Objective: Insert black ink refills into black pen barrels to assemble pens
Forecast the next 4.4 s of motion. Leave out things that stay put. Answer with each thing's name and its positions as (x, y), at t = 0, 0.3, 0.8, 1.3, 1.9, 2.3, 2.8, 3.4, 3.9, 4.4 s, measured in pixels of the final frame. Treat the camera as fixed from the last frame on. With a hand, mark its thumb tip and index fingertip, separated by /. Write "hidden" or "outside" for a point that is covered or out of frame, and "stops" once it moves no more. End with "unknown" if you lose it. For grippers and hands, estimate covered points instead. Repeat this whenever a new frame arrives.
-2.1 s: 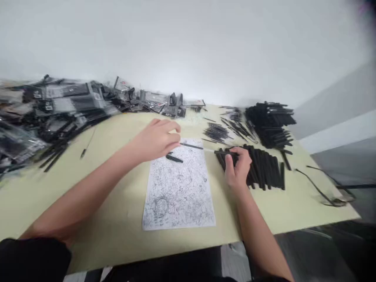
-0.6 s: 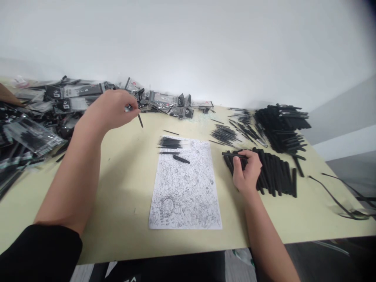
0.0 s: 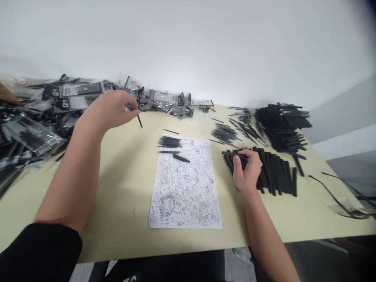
black ink refill: (139, 118) (131, 125) (118, 137) (119, 132) (127, 113) (131, 115) stops
left hand: (137, 110)/(136, 113) (137, 111)/(136, 113) (123, 137)/(123, 131) (124, 135)/(118, 132) (130, 109)/(127, 100) (134, 112)/(131, 107) stops

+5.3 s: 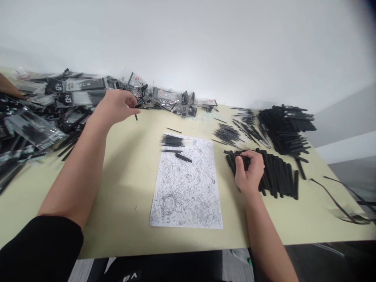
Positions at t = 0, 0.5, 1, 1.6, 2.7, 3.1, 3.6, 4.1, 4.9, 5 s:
black ink refill: (135, 114) (151, 118) (147, 124) stops
black pen barrel: (244, 159) (244, 159) (244, 159) (244, 159) (244, 159) (243, 159) (234, 156) (230, 157) (222, 161) (223, 161)
thin black ink refill: (174, 129) (174, 129) (174, 129) hidden hidden hidden hidden hidden (190, 152) (190, 152)
left hand: (140, 110)/(136, 107) (153, 121)/(154, 118) (168, 130)/(170, 128) (182, 144)/(181, 138) (179, 152)/(184, 150) (179, 152)/(182, 153) (180, 151)/(181, 155) (182, 148)/(181, 154) (192, 154)/(194, 160) (192, 155)/(195, 160)
right hand: (238, 158)/(241, 155) (238, 158)/(242, 155) (238, 158)/(241, 155) (238, 158)/(241, 155) (237, 158)/(240, 155) (237, 158)/(240, 155) (234, 158)/(237, 156) (230, 158)/(232, 157) (223, 163)/(225, 161) (223, 163)/(226, 161)

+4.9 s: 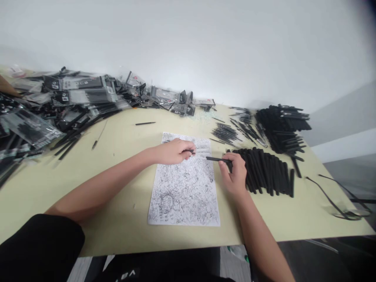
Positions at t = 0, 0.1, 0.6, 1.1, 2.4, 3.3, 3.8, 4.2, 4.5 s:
black pen barrel: (220, 160) (220, 160) (212, 162) (208, 164) (195, 170) (218, 155) (211, 161) stops
black pen cap section: (182, 156) (182, 156) (182, 156) (182, 156) (182, 156) (181, 156) (184, 140) stops
thin black ink refill: (188, 150) (188, 150) (191, 152) (191, 129) (165, 126) (169, 128) (171, 130) (174, 131) (175, 132)
black ink refill: (198, 155) (199, 155) (195, 157) (188, 160) (179, 162) (214, 140) (200, 146) (198, 147) (196, 147)
left hand: (190, 153)/(192, 159) (190, 153)/(193, 158) (194, 155)/(196, 156) (191, 132)/(193, 134) (169, 120)/(168, 123) (178, 159)/(179, 158) (181, 144)/(180, 141) (183, 143)/(181, 141) (180, 142)/(179, 141)
right hand: (220, 162)/(222, 159) (221, 162)/(223, 160) (212, 164)/(214, 163) (207, 167)/(203, 164) (194, 172)/(192, 169) (217, 160)/(216, 158) (209, 163)/(209, 161) (208, 164)/(207, 161) (210, 162)/(209, 159)

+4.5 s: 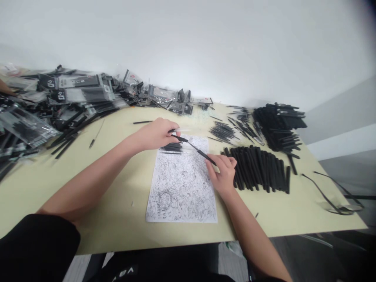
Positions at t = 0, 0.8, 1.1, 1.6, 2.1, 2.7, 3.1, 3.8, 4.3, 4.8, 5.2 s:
black pen barrel: (208, 158) (202, 160) (202, 160) (207, 166) (204, 167) (203, 167) (204, 165) (203, 160) (203, 160) (203, 160) (203, 163)
black pen cap section: (182, 139) (186, 153) (186, 154) (186, 158) (186, 160) (184, 161) (184, 158) stops
thin black ink refill: (172, 131) (180, 145) (180, 146) (179, 148) (179, 150) hidden hidden hidden hidden hidden hidden
left hand: (177, 140)/(177, 140) (184, 154)/(183, 155) (184, 156)/(183, 157) (183, 158)/(183, 159) (183, 159)/(182, 161) (187, 158)/(175, 161) (185, 154)/(175, 159) (183, 149)/(171, 154) (183, 150)/(171, 154) (182, 150)/(171, 155) (182, 151)/(173, 157)
right hand: (207, 160)/(206, 157) (208, 162)/(205, 161) (210, 164)/(204, 162) (209, 166)/(203, 167) (210, 166)/(203, 167) (205, 169)/(206, 169) (207, 170)/(210, 159) (214, 164)/(213, 164) (213, 164)/(212, 166) stops

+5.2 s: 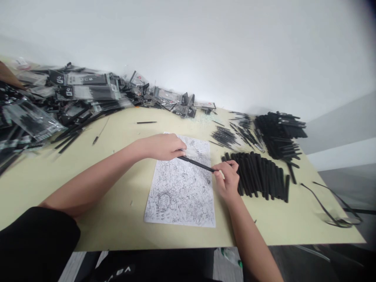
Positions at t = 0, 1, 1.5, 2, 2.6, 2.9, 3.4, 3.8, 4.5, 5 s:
right hand: (214, 170)/(211, 171) (210, 170)/(209, 167) (209, 170)/(208, 170) (209, 169)/(208, 169) (209, 171)/(210, 168) (211, 170)/(209, 172) (211, 169)/(210, 171) (206, 171)/(209, 169) (206, 171)/(208, 169) (211, 169)/(208, 172)

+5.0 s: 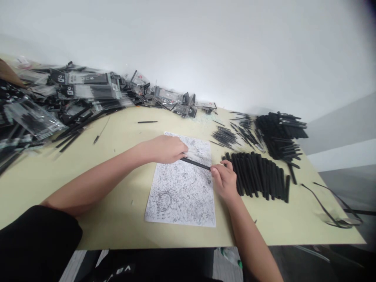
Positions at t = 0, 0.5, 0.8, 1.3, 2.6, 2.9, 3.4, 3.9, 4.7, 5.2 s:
black pen barrel: (202, 166) (178, 136) (154, 123) (145, 133) stops
black pen cap section: (185, 159) (162, 134) (140, 123) (127, 136) stops
black pen barrel: hidden hidden hidden (226, 164) (224, 164) (219, 161) (208, 173) (207, 155) stops
thin black ink refill: hidden hidden hidden hidden (154, 125) (163, 129) (198, 166) (187, 140) stops
left hand: (183, 154)/(177, 159) (163, 129)/(156, 137) (144, 117)/(135, 123) (144, 126)/(140, 125) (154, 134)/(158, 133) (166, 137)/(164, 139) (197, 170)/(195, 167) (192, 142)/(190, 142) (193, 143)/(188, 146) (192, 143)/(187, 146)
right hand: (212, 168)/(208, 172) (206, 167)/(207, 165) (212, 162)/(213, 164) (223, 164)/(226, 159) (225, 165)/(226, 167) (219, 162)/(219, 162) (201, 171)/(201, 169) (218, 163)/(213, 169) (219, 163)/(213, 168) (221, 164)/(215, 166)

